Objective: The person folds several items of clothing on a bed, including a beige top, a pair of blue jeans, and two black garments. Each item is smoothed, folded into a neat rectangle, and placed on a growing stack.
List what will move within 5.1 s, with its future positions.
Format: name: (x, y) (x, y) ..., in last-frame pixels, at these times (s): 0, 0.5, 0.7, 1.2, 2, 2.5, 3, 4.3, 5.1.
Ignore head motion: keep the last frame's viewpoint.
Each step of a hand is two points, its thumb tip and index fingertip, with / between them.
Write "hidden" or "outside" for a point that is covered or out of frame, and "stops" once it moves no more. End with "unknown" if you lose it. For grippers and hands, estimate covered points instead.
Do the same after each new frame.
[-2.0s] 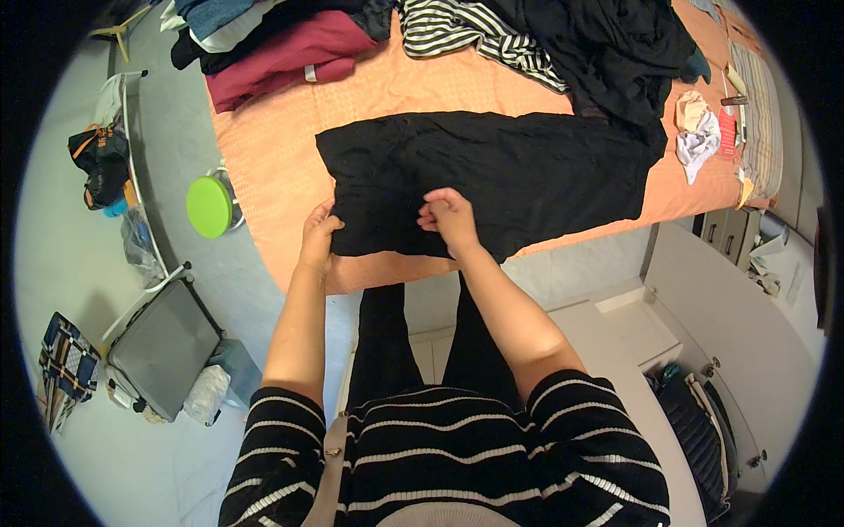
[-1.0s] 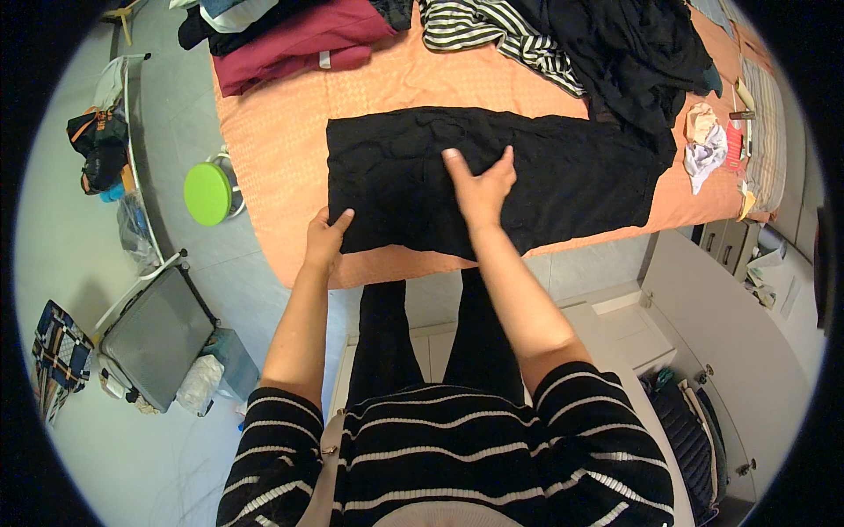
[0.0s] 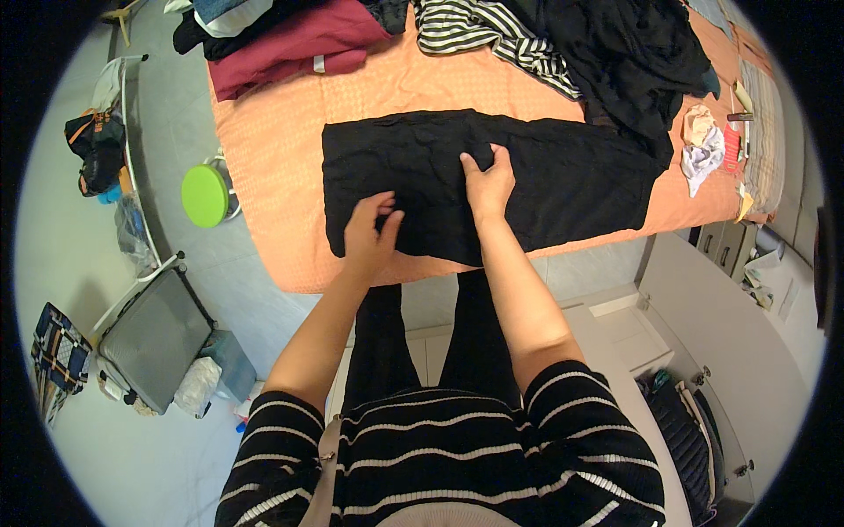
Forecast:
black trousers: (488, 182) (489, 182) (487, 182) (485, 186) (319, 203) (281, 205) (314, 191) (448, 185) (475, 189)
left hand: (399, 215)/(390, 195) (440, 241)/(443, 209) (440, 259)/(445, 231) (362, 189)/(344, 169) (188, 220)/(214, 208) (174, 207)/(201, 199) (197, 206)/(206, 197) (348, 253)/(342, 232) (422, 261)/(409, 215)
right hand: (467, 156)/(487, 147) (479, 136)/(505, 134) (459, 182)/(477, 177) (353, 246)/(343, 210) (211, 234)/(227, 192) (201, 252)/(184, 212) (266, 216)/(262, 205) (356, 222)/(376, 177) (632, 200)/(628, 191)

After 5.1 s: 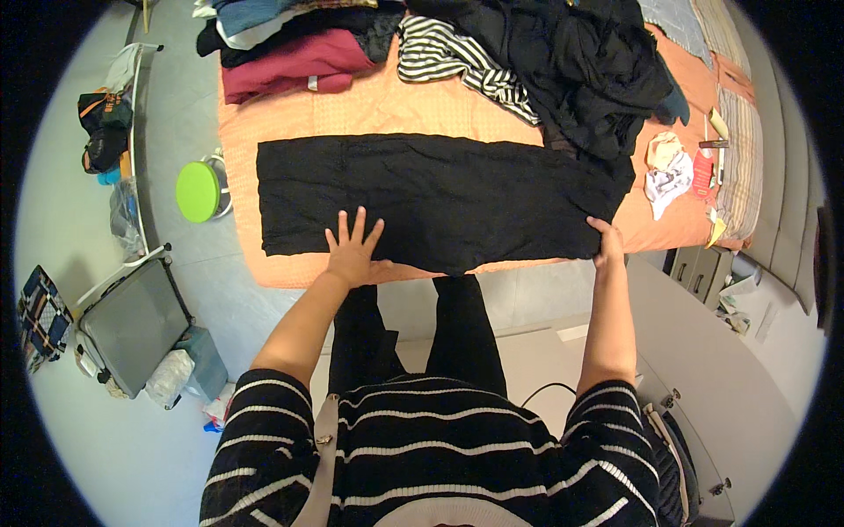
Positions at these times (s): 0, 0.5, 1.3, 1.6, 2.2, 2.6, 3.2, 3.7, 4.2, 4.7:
black trousers: (442, 202) (307, 224) (302, 202) (298, 200) (307, 200) (305, 198) (244, 222) hidden outside outside
left hand: (389, 264)/(381, 221) (299, 212)/(336, 201) (278, 218)/(270, 205) (289, 259)/(284, 230) (270, 238)/(263, 226) (287, 231)/(295, 225) (201, 205)/(234, 182) outside outside outside
right hand: (590, 219)/(590, 212) (299, 236)/(318, 199) (341, 204)/(364, 187) (342, 202)/(359, 189) (363, 210)/(393, 199) (338, 219)/(346, 220) (328, 183)/(326, 175) outside outside outside

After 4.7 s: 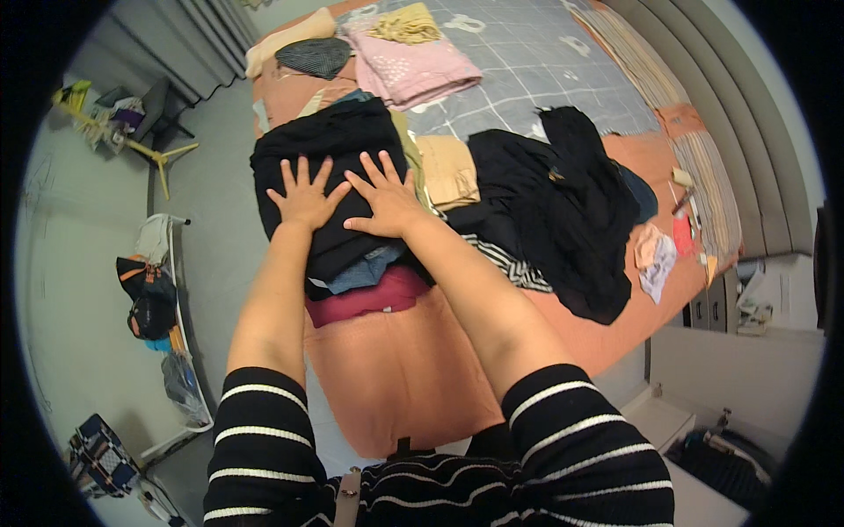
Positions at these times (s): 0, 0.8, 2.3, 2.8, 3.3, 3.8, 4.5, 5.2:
black top with blue sequin rose: (559, 200) (559, 200) (481, 394) (502, 377) (467, 398) (487, 390) (441, 431) (461, 388)
left hand: (345, 188)/(327, 161) (415, 381)/(392, 347) outside/(383, 486) (292, 494)/(325, 476) outside/(530, 512) outside/(476, 506) outside outside
right hand: (350, 227)/(349, 175) (563, 249)/(577, 219) (657, 449)/(630, 442) (765, 393)/(748, 391) (509, 514)/(521, 497) outside/(546, 510) outside outside

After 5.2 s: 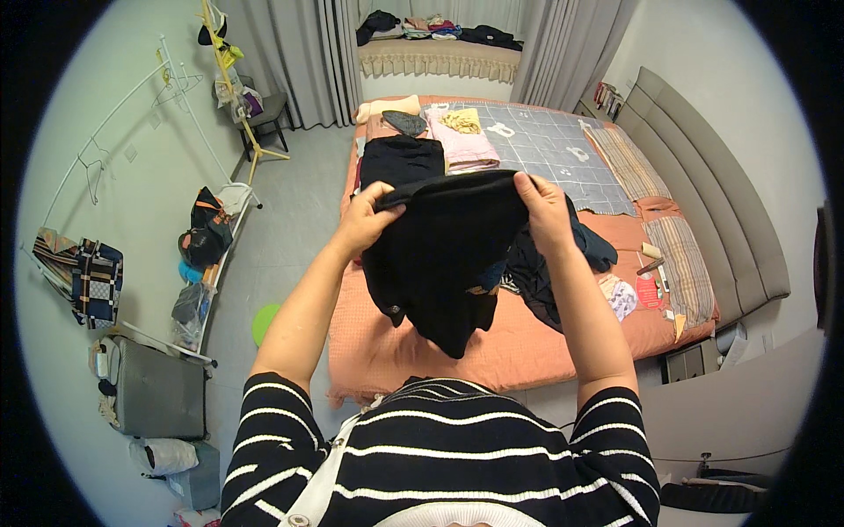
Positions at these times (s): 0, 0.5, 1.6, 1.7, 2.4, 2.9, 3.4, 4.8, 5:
black top with blue sequin rose: (442, 253) (452, 231) (422, 271) (422, 272) (441, 242) (447, 249) (453, 249) (446, 302) (447, 304)
left hand: (403, 210)/(399, 203) (407, 152)/(417, 159) (438, 188)/(454, 197) (437, 188)/(453, 196) (393, 192)/(393, 187) (373, 211)/(372, 201) (431, 166)/(443, 159) (385, 257)/(380, 252) (395, 260)/(388, 255)
right hand: (518, 176)/(502, 180) (543, 168)/(529, 161) (432, 281)/(438, 252) (434, 283)/(440, 256) (524, 214)/(535, 211) (520, 239)/(526, 233) (507, 278)/(507, 265) (502, 259)/(508, 253) (496, 266)/(507, 262)

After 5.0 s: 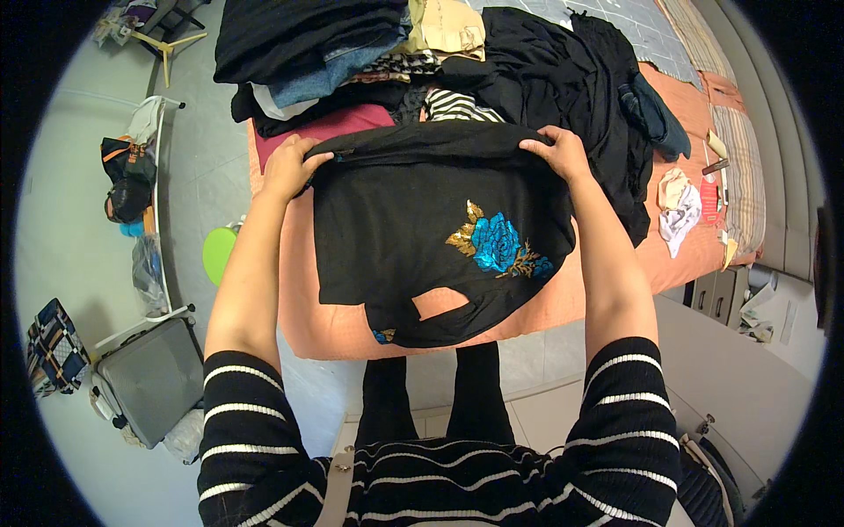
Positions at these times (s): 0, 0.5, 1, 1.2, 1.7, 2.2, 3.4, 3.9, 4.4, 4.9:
black top with blue sequin rose: (435, 224) (440, 238) (438, 239) (441, 241) (423, 231) (419, 218) (423, 246) (419, 232) (420, 227) (443, 279)
left hand: (328, 156)/(315, 148) (317, 222)/(316, 210) (344, 210)/(338, 207) (338, 241)/(332, 239) (264, 189)/(256, 186) (300, 194)/(304, 173) (468, 369)/(470, 338) (331, 277)/(305, 264) (311, 267)/(312, 267) (344, 292)/(325, 275)
right hand: (523, 146)/(540, 134) (557, 197)/(557, 194) (558, 179)/(559, 176) (561, 191)/(561, 189) (551, 166)/(558, 158) (546, 171)/(546, 165) (510, 313)/(506, 308) (512, 246)/(518, 247) (528, 233)/(533, 233) (551, 279)/(569, 259)

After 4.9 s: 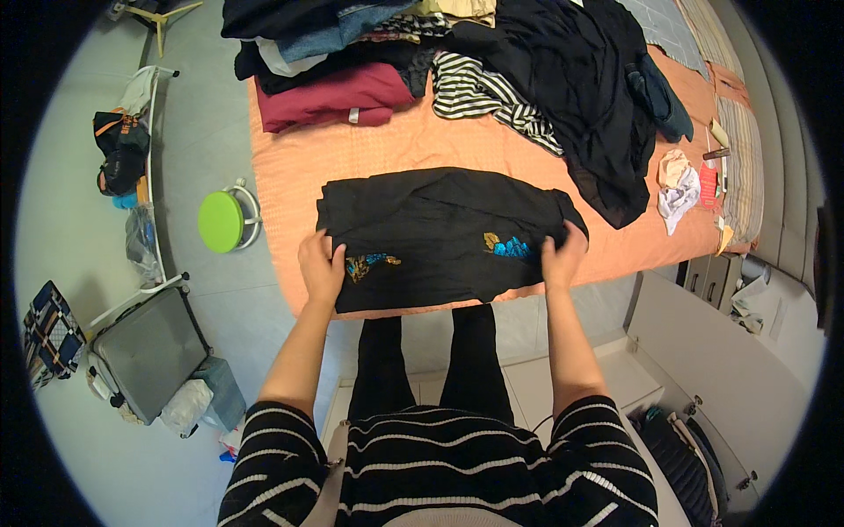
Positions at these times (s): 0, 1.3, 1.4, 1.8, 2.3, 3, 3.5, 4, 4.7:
black top with blue sequin rose: (446, 237) (444, 203) (446, 200) (452, 215) (448, 221) (448, 221) (454, 204) (453, 178) (453, 175)
left hand: (345, 249)/(326, 232) (344, 125)/(350, 109) (347, 112)/(353, 95) (369, 178)/(386, 159) (378, 201)/(380, 192) (342, 256)/(323, 251) (320, 230)/(326, 226) (341, 162)/(307, 174) (407, 195)/(411, 135)
right hand: (551, 244)/(570, 225) (515, 130)/(521, 117) (523, 122)/(532, 111) (532, 180)/(538, 172) (523, 202)/(521, 188) (527, 260)/(545, 243) (568, 224)/(568, 227) (567, 191)/(570, 211) (500, 188)/(498, 173)

